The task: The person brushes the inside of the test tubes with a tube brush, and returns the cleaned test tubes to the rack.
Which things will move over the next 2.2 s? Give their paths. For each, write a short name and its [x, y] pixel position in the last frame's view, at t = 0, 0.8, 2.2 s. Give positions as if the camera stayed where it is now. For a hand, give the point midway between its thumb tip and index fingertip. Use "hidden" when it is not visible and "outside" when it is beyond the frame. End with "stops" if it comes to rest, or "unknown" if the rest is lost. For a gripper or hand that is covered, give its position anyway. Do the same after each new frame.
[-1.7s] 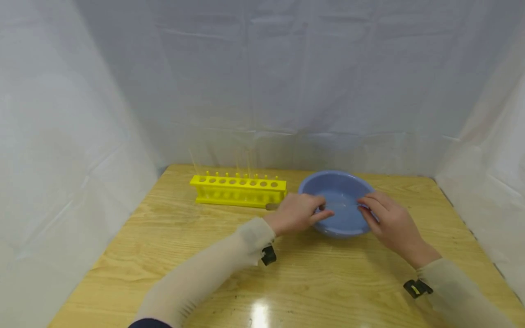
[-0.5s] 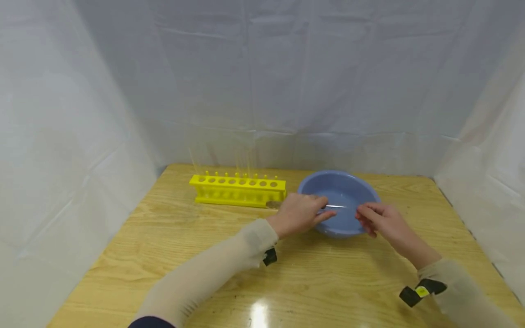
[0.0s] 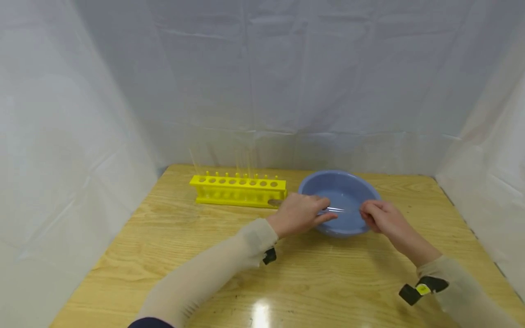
wire tube brush: [318, 208] [323, 209] [361, 203]
clear glass test tube: [309, 207] [312, 209] [298, 204]
left hand: [319, 213] [319, 215] [303, 210]
right hand: [355, 211] [363, 214] [410, 203]

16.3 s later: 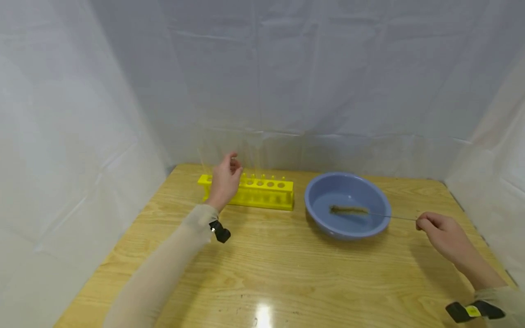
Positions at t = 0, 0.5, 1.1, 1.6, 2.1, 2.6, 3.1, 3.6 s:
clear glass test tube: [202, 161] [202, 161] [202, 161] [202, 161] [202, 161] [202, 159] [205, 147] [227, 156]
left hand: [235, 160] [235, 166] [228, 167] [208, 169] [198, 157] [208, 162] [207, 150] [227, 151]

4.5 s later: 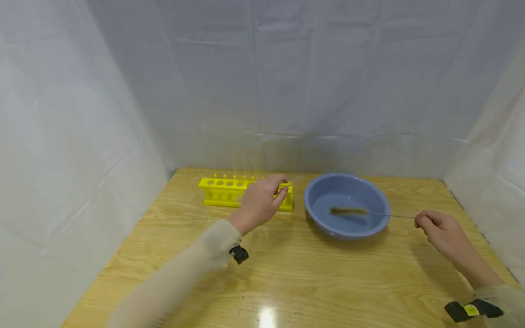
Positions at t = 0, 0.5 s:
clear glass test tube: [274, 188] [286, 196]
left hand: [281, 185] [293, 195]

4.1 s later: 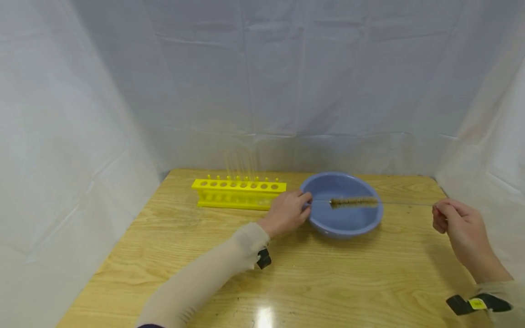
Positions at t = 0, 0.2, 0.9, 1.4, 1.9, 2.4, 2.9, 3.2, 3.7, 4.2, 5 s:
wire tube brush: [383, 202] [381, 201] [357, 201] [334, 201] [313, 201] [314, 201] [317, 206] stops
clear glass test tube: [295, 201] [295, 200] [299, 201] [299, 200] [305, 201] [306, 201] [308, 205] stops
left hand: [302, 204] [303, 202] [308, 200] [308, 201] [315, 201] [316, 202] [318, 207] [318, 208] [320, 207] [318, 206] [321, 210]
right hand: [422, 206] [420, 206] [393, 206] [367, 204] [340, 202] [343, 204] [349, 207] [348, 212] [351, 215] [349, 204] [354, 208]

